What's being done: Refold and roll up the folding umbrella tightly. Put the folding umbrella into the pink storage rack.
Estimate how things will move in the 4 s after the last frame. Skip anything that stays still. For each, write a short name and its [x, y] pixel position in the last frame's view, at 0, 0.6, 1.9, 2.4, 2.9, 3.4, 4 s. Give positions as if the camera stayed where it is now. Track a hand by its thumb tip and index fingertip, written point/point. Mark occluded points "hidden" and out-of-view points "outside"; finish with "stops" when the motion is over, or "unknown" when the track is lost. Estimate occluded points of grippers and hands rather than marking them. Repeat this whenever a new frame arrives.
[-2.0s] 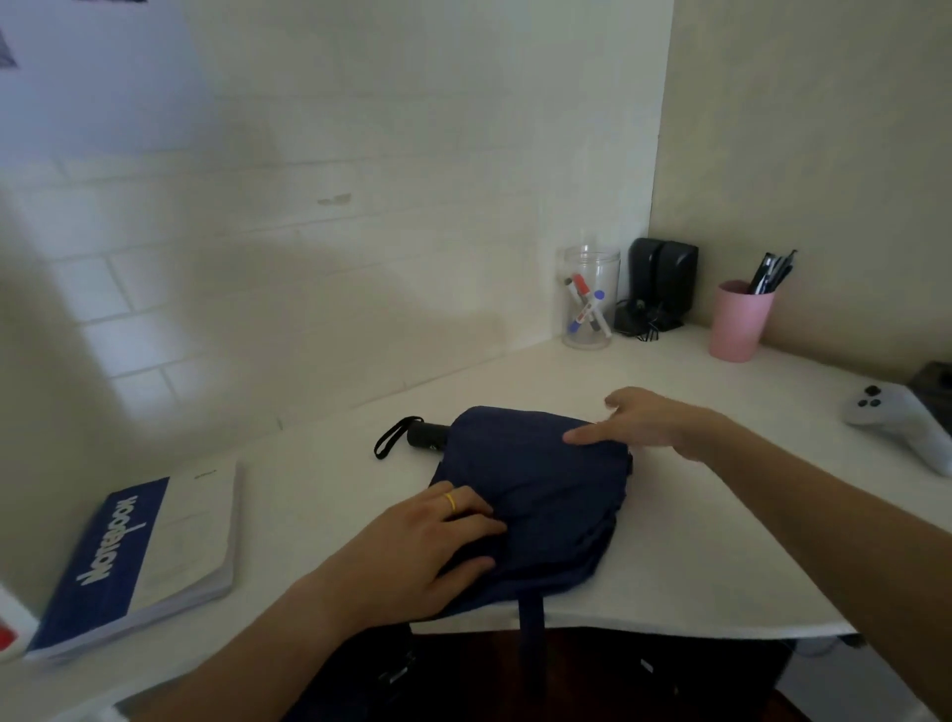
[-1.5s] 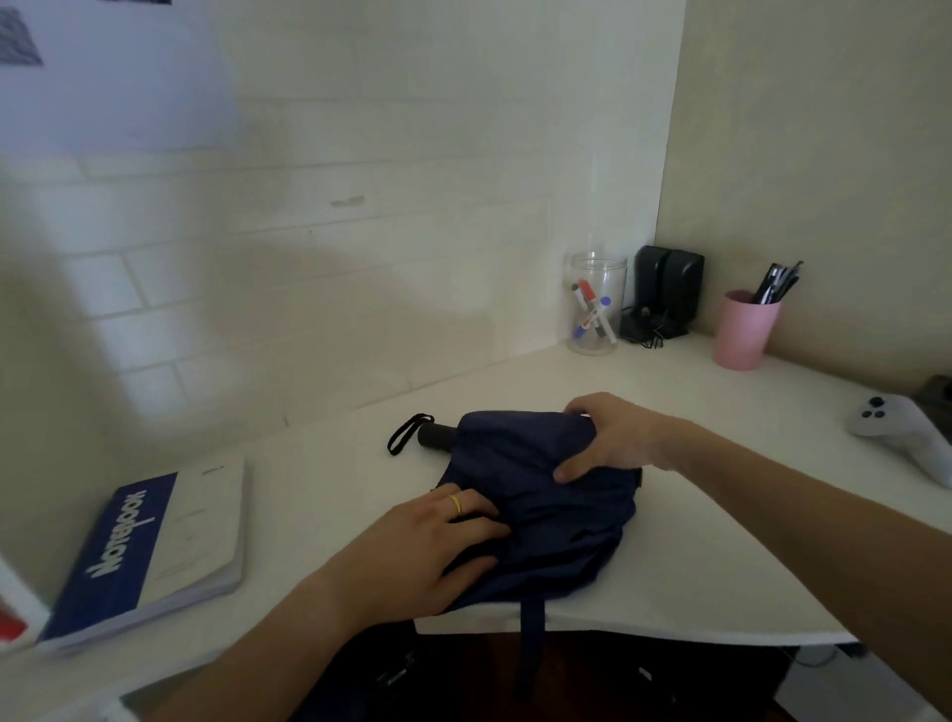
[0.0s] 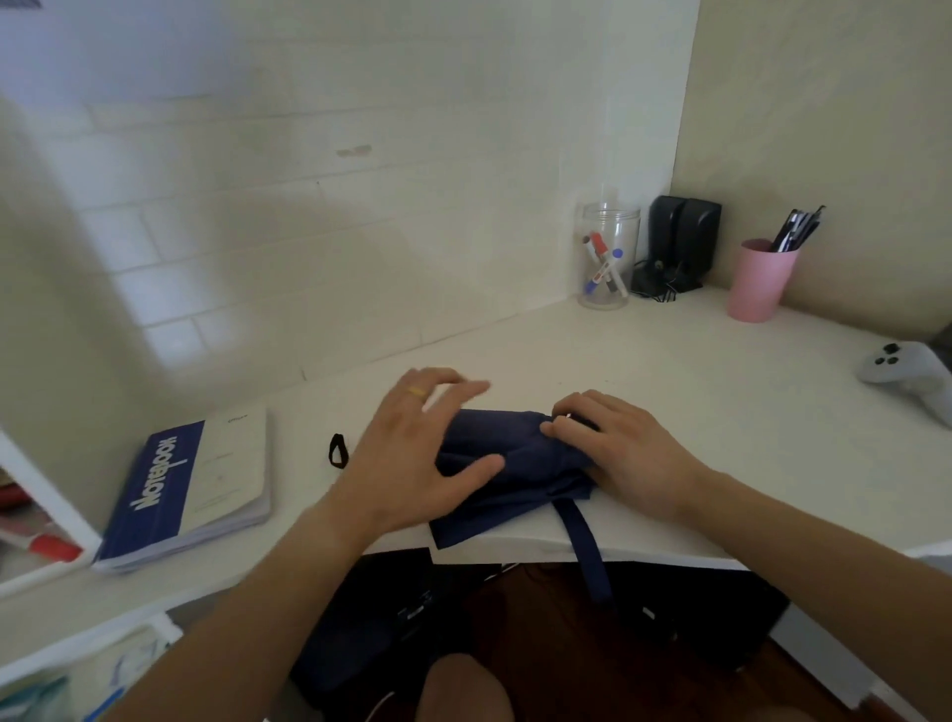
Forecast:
navy blue folding umbrella: [498, 462] [507, 457] [571, 435] [550, 461] [577, 441] [582, 456] [579, 443]
left hand: [495, 456]/[480, 392] [519, 441]/[504, 405] [555, 441]/[559, 423] [592, 461]/[558, 389] [595, 455]/[565, 424] [579, 454]/[579, 444] [611, 482]/[575, 414]
right hand: [577, 451]/[550, 429] [592, 453]/[568, 430] [619, 406]/[613, 403] [607, 425]/[610, 417] [638, 486]/[625, 480] [629, 437]/[628, 427] [623, 461]/[626, 424]

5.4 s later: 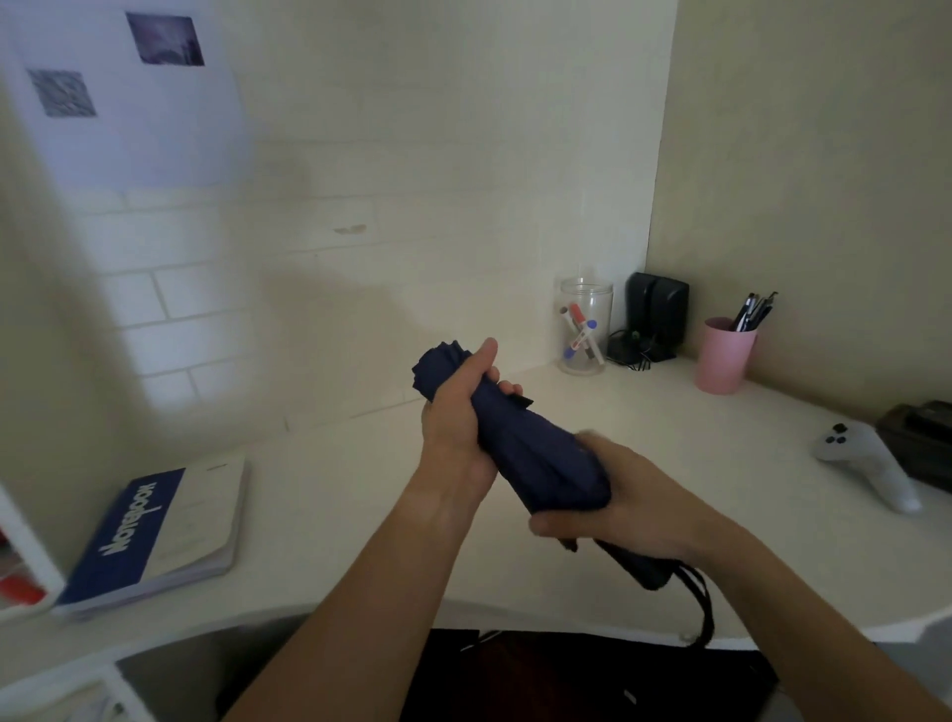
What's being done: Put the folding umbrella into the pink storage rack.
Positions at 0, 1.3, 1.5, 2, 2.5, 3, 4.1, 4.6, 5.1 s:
navy blue folding umbrella: [531, 451] [524, 420] [550, 455] [521, 448] [539, 502] [547, 478] outside outside outside
left hand: [505, 349]/[491, 372] [489, 308]/[485, 343] [452, 309]/[459, 360] [440, 409]/[444, 417] [448, 525]/[445, 474] [428, 500]/[422, 465] outside outside outside
right hand: [532, 526]/[549, 467] [529, 464]/[543, 454] [532, 512]/[547, 500] [585, 483]/[616, 487] [641, 528]/[649, 483] [684, 508]/[705, 475] outside outside outside

